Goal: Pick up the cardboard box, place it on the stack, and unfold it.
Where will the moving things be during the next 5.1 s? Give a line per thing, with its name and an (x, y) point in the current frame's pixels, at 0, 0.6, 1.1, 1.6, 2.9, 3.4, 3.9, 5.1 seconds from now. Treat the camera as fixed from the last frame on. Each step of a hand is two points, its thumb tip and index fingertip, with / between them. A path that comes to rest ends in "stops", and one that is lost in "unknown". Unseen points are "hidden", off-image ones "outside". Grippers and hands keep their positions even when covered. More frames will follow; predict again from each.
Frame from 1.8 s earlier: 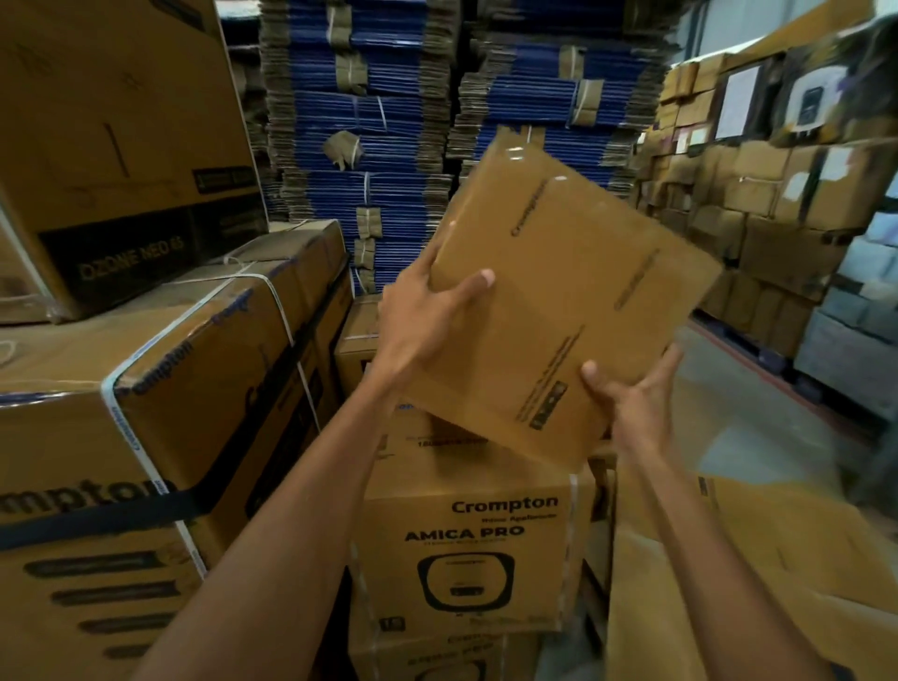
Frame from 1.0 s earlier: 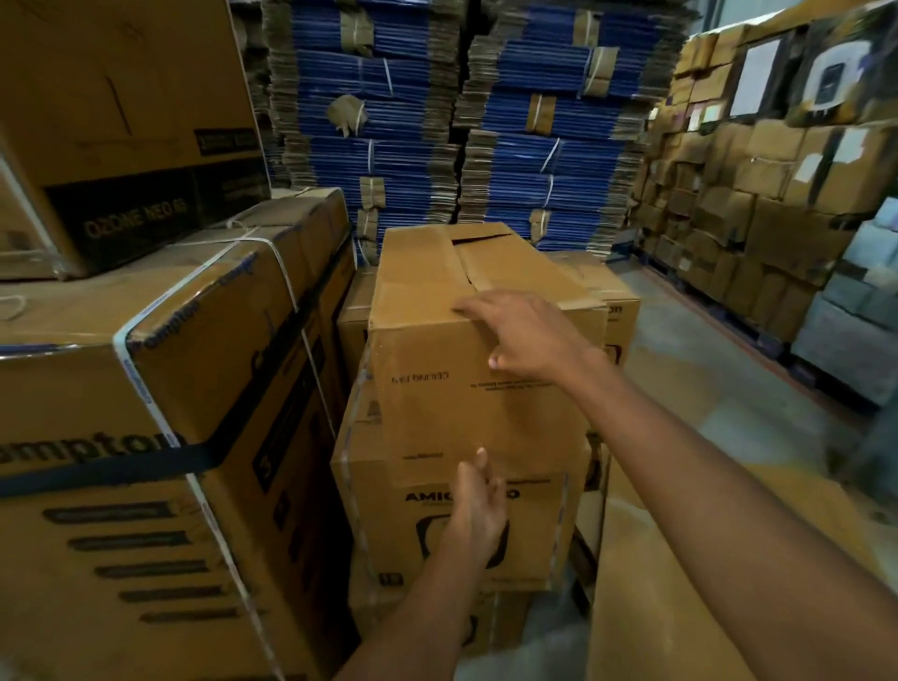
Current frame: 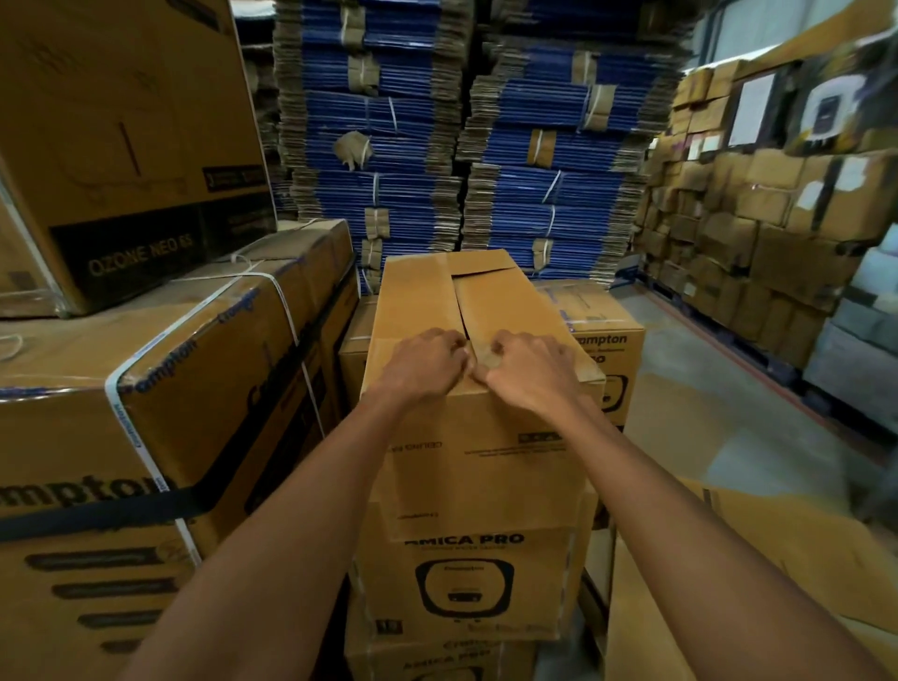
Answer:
brown Crompton ceiling fan box: (480, 386) (481, 392) (482, 394) (475, 394) (483, 395) (469, 394) (514, 387) (553, 391)
left hand: (462, 348)/(462, 343) (499, 355)/(473, 330) (544, 378)/(505, 328) (514, 323)/(501, 266) (366, 301)/(378, 278) (368, 411)/(392, 366) (512, 417)/(507, 371) (463, 343)/(444, 325)
right hand: (469, 357)/(494, 352) (523, 304)/(520, 306) (543, 274)/(542, 281) (549, 253)/(542, 267) (500, 432)/(508, 385) (549, 421)/(537, 380) (503, 404)/(514, 380) (516, 396)/(529, 393)

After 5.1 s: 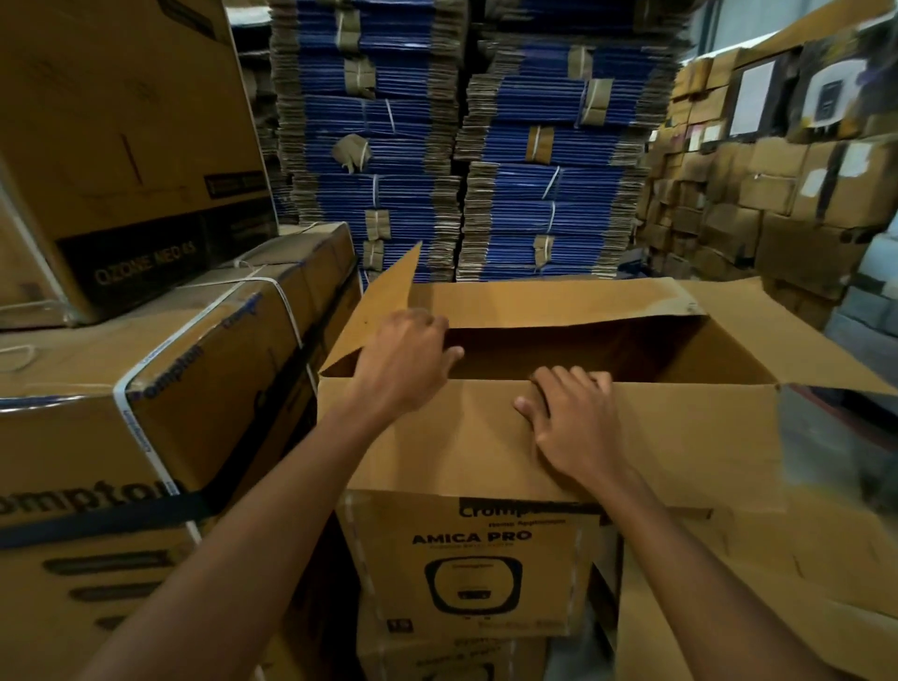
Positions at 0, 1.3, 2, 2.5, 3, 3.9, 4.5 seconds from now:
brown Crompton ceiling fan box: (554, 386) (531, 382) (523, 381) (531, 378) (516, 377) (513, 371) (506, 392)
left hand: (463, 340)/(445, 323) (366, 348)/(338, 337) (364, 345)/(334, 329) (363, 344)/(333, 331) (339, 392)/(321, 377) (374, 495)/(383, 480) (354, 341)/(320, 334)
right hand: (518, 392)/(531, 389) (506, 333)/(519, 290) (514, 311)/(516, 280) (497, 340)/(499, 297) (637, 401)/(639, 373) (653, 492)/(694, 465) (693, 324)/(727, 316)

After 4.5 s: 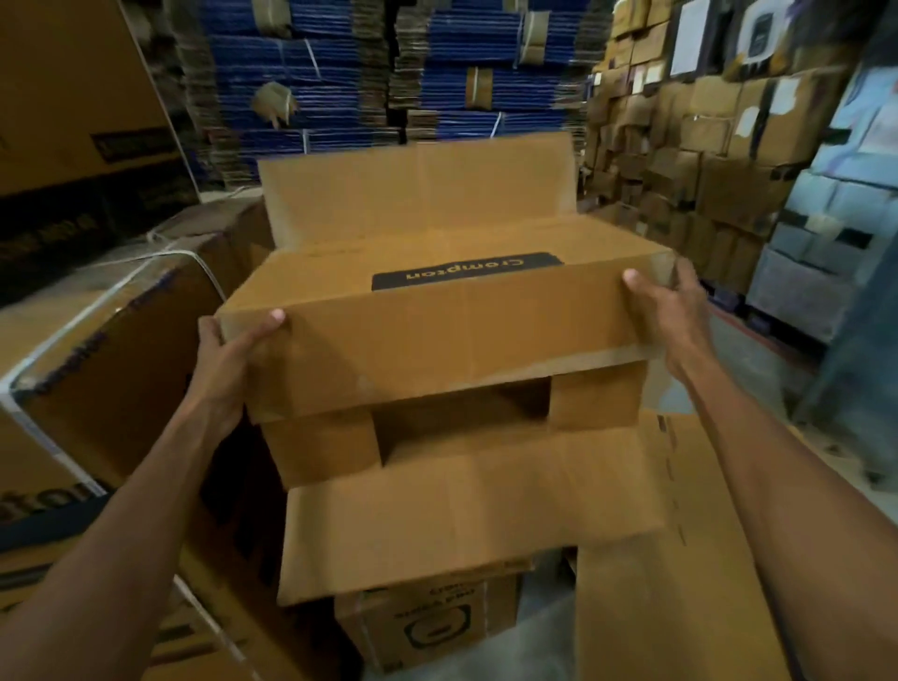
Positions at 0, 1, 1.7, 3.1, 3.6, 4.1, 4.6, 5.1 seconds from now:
brown Crompton ceiling fan box: (449, 351) (435, 365) (432, 361) (429, 349) (409, 364) (399, 366) (417, 373) (417, 369)
left hand: (278, 311)/(241, 307) (289, 337)/(234, 319) (295, 330)/(257, 321) (323, 312)/(299, 290) (132, 371)/(133, 362) (190, 372)/(206, 391) (194, 373)/(197, 394) (198, 355)/(199, 370)
right hand: (629, 266)/(662, 255) (584, 287)/(604, 261) (458, 328)/(495, 358) (466, 344)/(497, 363) (460, 350)/(491, 368) (480, 343)/(501, 347) (606, 292)/(631, 271) (510, 318)/(510, 298)

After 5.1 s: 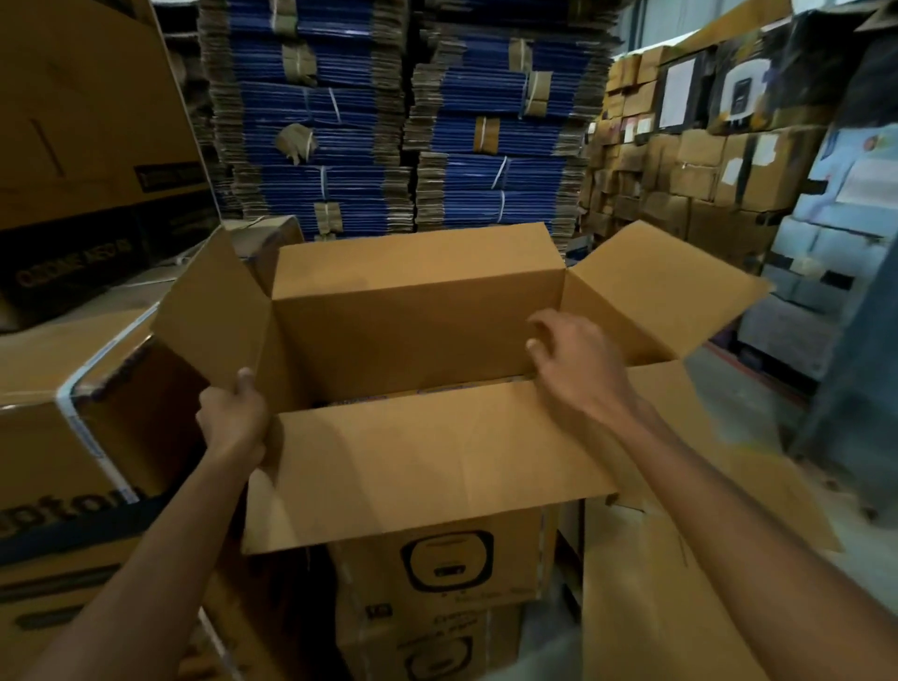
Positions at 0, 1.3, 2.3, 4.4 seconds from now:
brown Crompton ceiling fan box: (442, 386) (536, 364) (489, 239) (575, 398)
left hand: (241, 368)/(237, 384) (393, 356)/(402, 368) (410, 423)/(417, 454) (480, 490)/(475, 429)
right hand: (530, 341)/(529, 323) (607, 297)/(642, 303) (599, 343)/(623, 326) (547, 403)/(549, 389)

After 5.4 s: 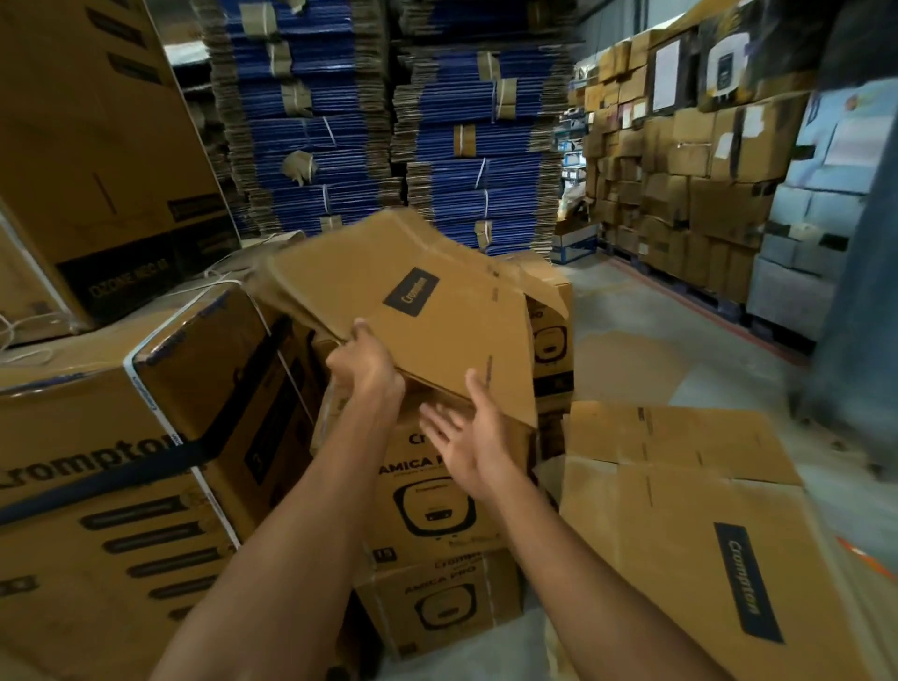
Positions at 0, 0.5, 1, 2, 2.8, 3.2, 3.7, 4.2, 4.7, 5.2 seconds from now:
brown Crompton ceiling fan box: (428, 309) (476, 359) (595, 346) (694, 519) (682, 545) (650, 487) stops
left hand: (363, 322)/(370, 338) (402, 362)/(410, 357) (503, 355)/(503, 346) (625, 593)/(623, 603) (590, 602)/(592, 640) (477, 598)/(486, 608) outside outside outside outside
right hand: (462, 374)/(460, 389) (572, 387)/(570, 385) (706, 368)/(693, 368) (828, 637)/(807, 635) outside (602, 601)/(595, 595) outside outside outside outside

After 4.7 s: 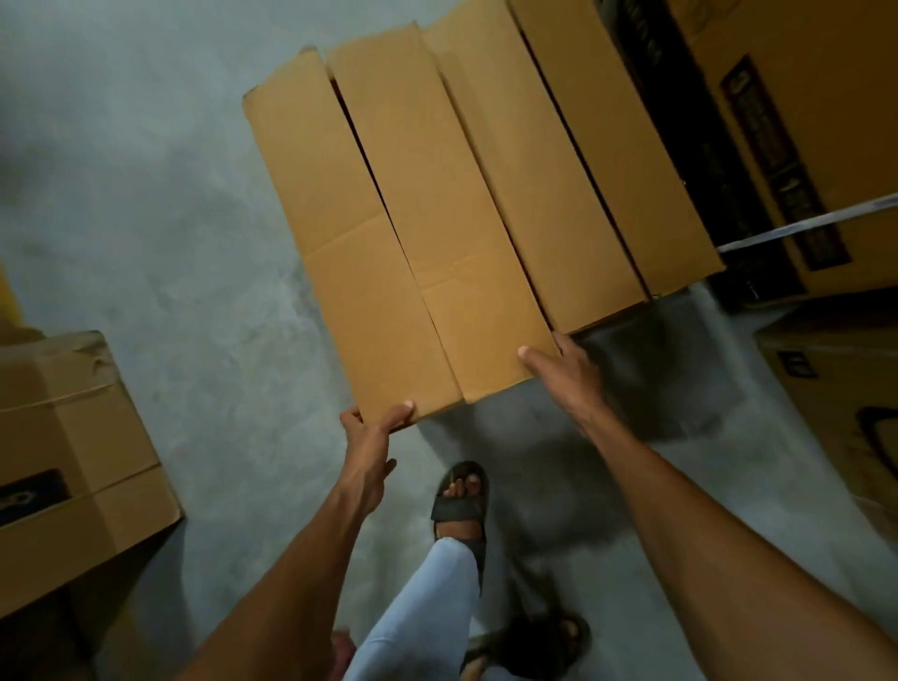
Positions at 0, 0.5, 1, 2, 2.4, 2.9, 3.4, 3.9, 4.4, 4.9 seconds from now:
brown Crompton ceiling fan box: (400, 239) (337, 212) hidden hidden hidden hidden hidden hidden hidden hidden
left hand: (407, 400)/(373, 405) (151, 295)/(129, 334) unknown
right hand: (525, 347)/(544, 333) (526, 116)/(585, 122) unknown

